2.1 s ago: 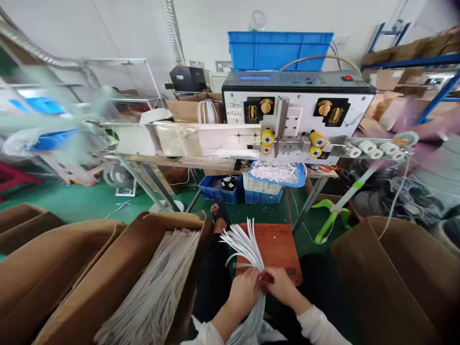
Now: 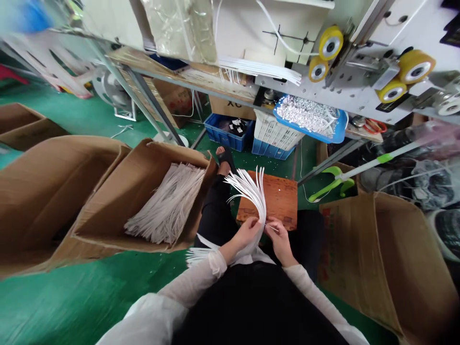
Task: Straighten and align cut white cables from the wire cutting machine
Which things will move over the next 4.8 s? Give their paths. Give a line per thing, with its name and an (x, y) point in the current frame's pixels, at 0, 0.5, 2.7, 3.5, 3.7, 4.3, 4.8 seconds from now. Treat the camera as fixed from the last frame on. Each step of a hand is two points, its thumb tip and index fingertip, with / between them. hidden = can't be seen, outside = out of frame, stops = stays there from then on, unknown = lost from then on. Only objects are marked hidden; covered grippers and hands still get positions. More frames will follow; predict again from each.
thick bundle of white cables: (260, 225) (255, 222) (191, 205) hidden hidden hidden hidden
single cut white cable: hidden hidden hidden hidden hidden (183, 222) (160, 226)
left hand: (261, 222)/(261, 225) (259, 246)/(261, 239) (183, 228)/(180, 228) (193, 226)/(190, 227) (188, 229)/(185, 228) (180, 238)/(177, 240) (149, 230)/(149, 233)
right hand: (267, 229)/(268, 230) (248, 197)/(248, 196) (222, 177)/(220, 176) unknown

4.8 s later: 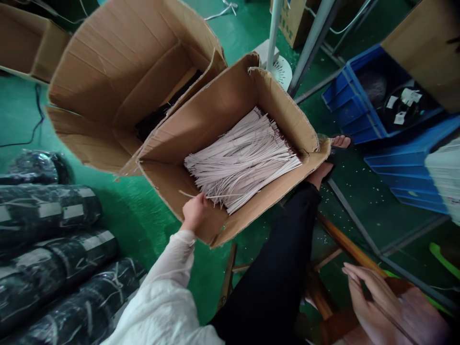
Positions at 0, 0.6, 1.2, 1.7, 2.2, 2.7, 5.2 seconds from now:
single cut white cable: (216, 196) (164, 174) outside hidden hidden hidden hidden
left hand: (205, 197)/(203, 197) (181, 196)/(157, 176) outside outside unknown
right hand: (351, 275)/(345, 267) (352, 274)/(347, 265) outside unknown

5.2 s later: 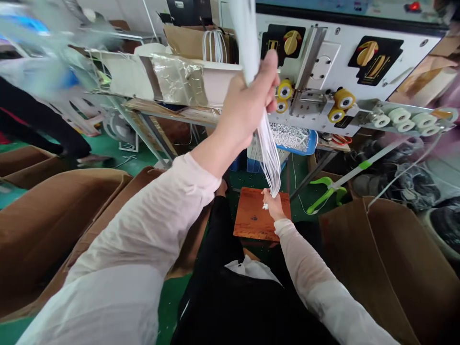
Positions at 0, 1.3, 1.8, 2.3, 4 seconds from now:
bundle of white cables: (262, 129) (227, 255) (265, 246) (240, 225) (228, 239)
left hand: (272, 53)/(273, 86) (175, 232)/(175, 230) (275, 252)/(273, 250) (252, 226)/(249, 232) (227, 218)/(229, 223)
right hand: (265, 189)/(263, 194) (279, 232)/(281, 237) (275, 247)/(275, 243) (269, 219)/(269, 224) (281, 218)/(286, 220)

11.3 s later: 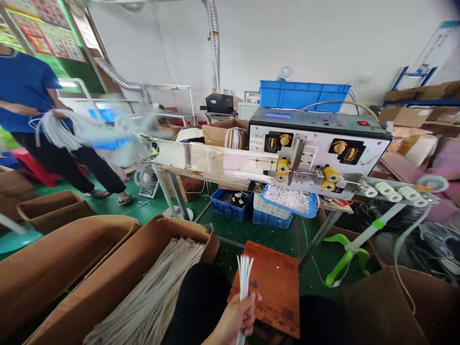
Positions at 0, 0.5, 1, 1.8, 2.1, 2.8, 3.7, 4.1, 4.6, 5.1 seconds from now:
bundle of white cables: (243, 297) (226, 293) (223, 290) (206, 289) (227, 304) (234, 318) (238, 315) (241, 314) (240, 309) (241, 308)
small bundle of white cables: (248, 175) (248, 175) (245, 175) (230, 223) (236, 297) (256, 317) (255, 306) stops
left hand: (254, 291)/(259, 300) (236, 279)/(244, 285) (232, 275)/(240, 284) (220, 262)/(228, 268) (242, 273)/(247, 284) (244, 287)/(255, 287) (250, 291)/(257, 293) (252, 294)/(261, 293) (248, 291)/(258, 291) (252, 292)/(252, 302)

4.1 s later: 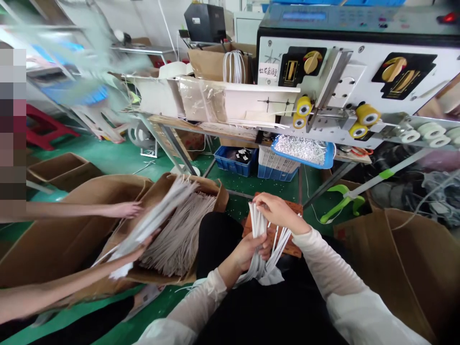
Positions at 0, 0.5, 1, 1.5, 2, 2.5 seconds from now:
bundle of white cables: (258, 247) (256, 244) (258, 244) (250, 247) (242, 247) (238, 243)
left hand: (268, 234)/(274, 232) (264, 232)/(271, 232) (267, 233)/(267, 239) (261, 230)/(266, 231) (247, 229)/(253, 229) (244, 225)/(250, 225)
right hand: (259, 206)/(255, 207) (263, 208)/(258, 195) (263, 214)/(260, 214) (271, 183)/(269, 175) (272, 126)/(273, 126) (278, 123)/(270, 120)

